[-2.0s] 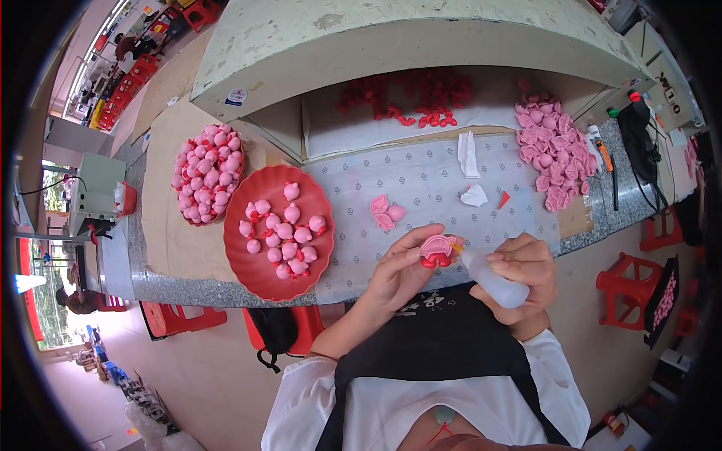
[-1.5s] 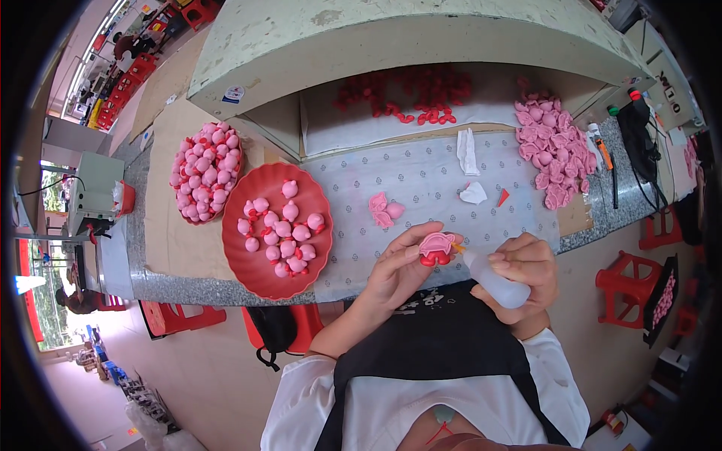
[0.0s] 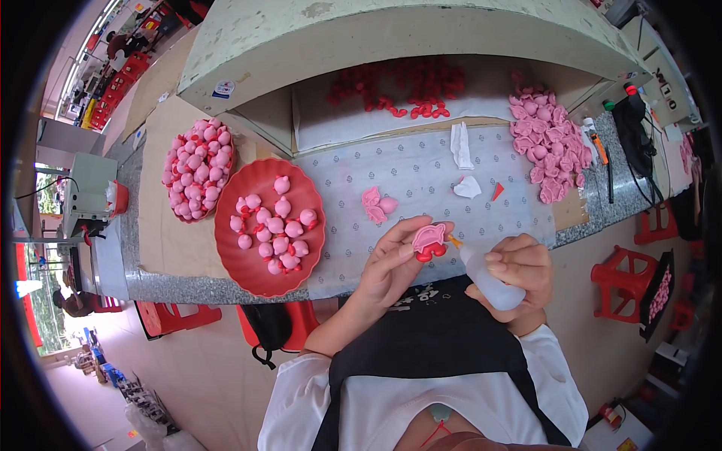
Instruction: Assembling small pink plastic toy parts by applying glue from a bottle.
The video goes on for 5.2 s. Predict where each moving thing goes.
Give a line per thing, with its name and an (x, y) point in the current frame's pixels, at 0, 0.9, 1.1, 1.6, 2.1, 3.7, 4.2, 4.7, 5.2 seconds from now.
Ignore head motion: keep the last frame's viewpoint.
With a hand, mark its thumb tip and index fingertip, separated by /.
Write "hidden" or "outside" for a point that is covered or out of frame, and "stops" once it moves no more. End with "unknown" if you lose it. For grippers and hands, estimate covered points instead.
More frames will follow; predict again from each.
translucent glue bottle with orange nozzle: (491, 282) (493, 287) (500, 280) (503, 278) (492, 289) (485, 286) (560, 211) (564, 175) (472, 216)
pink toy body half with red feet: (429, 241) (426, 239) (422, 239) (424, 239) (426, 241) hidden (363, 205) (381, 205) (372, 200)
right hand: (456, 290)/(492, 267) (460, 301)/(491, 277) (471, 299)/(504, 266) (468, 294)/(509, 266) (459, 305)/(496, 277) (452, 306)/(487, 273) (549, 215)/(559, 200) (560, 177)/(567, 167) (464, 223)/(462, 208)

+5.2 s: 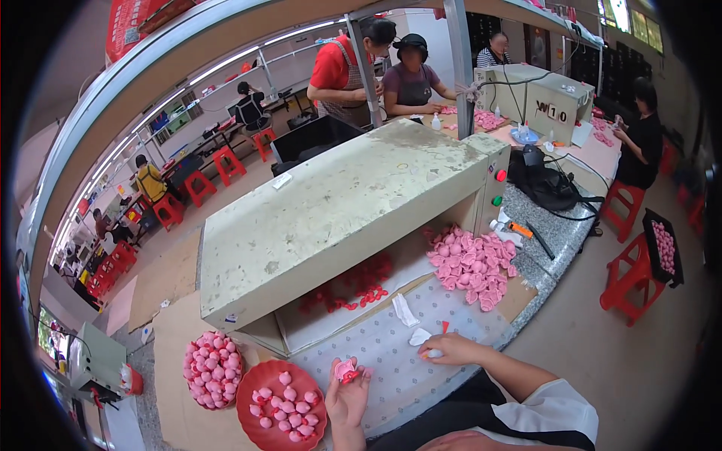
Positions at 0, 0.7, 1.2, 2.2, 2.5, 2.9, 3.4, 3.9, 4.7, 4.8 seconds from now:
translucent glue bottle with orange nozzle: (434, 353) (411, 352) (410, 360) (405, 368) (401, 377) (404, 374) (418, 387) stops
pink toy body half with red feet: (347, 371) (380, 367) (382, 375) (394, 387) (389, 389) (390, 391) (389, 385) (383, 391) stops
pink rounded toy shell half: hidden (383, 362) (384, 370) (391, 384) (384, 386) (386, 387) (392, 383) (386, 393) stops
left hand: (335, 378)/(335, 360) (366, 369)/(375, 349) (371, 377)/(376, 354) (389, 398)/(393, 373) (386, 396)/(392, 377) (385, 399)/(386, 375) (396, 394)/(385, 382) (375, 396)/(375, 390) (376, 401)/(374, 391) (383, 403)/(378, 386)
right hand: (431, 361)/(425, 351) (395, 368)/(383, 351) (394, 378)/(381, 361) (401, 383)/(387, 382) (394, 381)/(382, 385) (398, 386)/(384, 382) (393, 393)/(391, 374) (390, 404)/(386, 382) (392, 400)/(393, 377) (395, 401)/(395, 380)

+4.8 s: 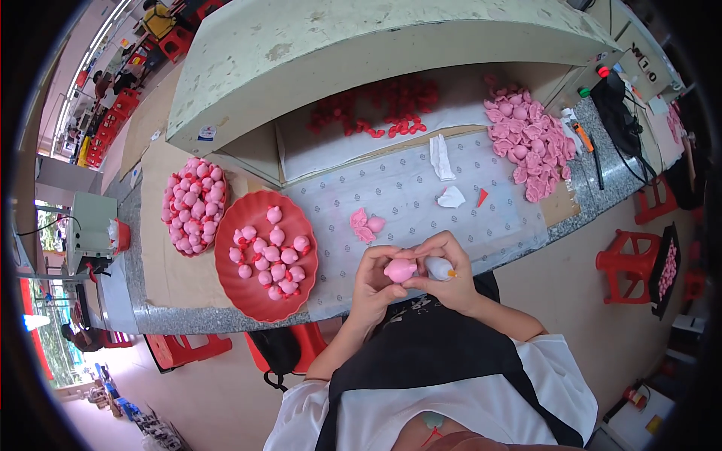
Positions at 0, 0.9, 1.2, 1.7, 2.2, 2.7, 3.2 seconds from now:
translucent glue bottle with orange nozzle: (439, 268) (467, 226) (449, 243) (482, 240) (476, 244) (437, 247) (488, 220)
pink toy body half with red feet: (399, 268) (397, 243) (403, 250) (392, 248) (402, 255) (404, 259) (393, 248)
pink rounded toy shell half: (399, 272) (395, 239) (399, 246) (391, 247) (399, 250) (396, 247) (393, 243)
small crumpled white tissue: (451, 197) (426, 224) (415, 245) (445, 235) (429, 248) (394, 246) (455, 212)
left hand: (396, 284)/(392, 255) (380, 241)/(403, 227) (397, 252)/(409, 235) (403, 260)/(394, 233) (385, 256)/(407, 238) (380, 248)/(407, 231) (371, 239)/(405, 235)
right hand: (409, 283)/(417, 253) (434, 233)/(433, 217) (416, 257)/(415, 240) (448, 249)/(447, 231) (432, 257)/(434, 244) (402, 255)/(404, 238) (462, 224)/(465, 210)

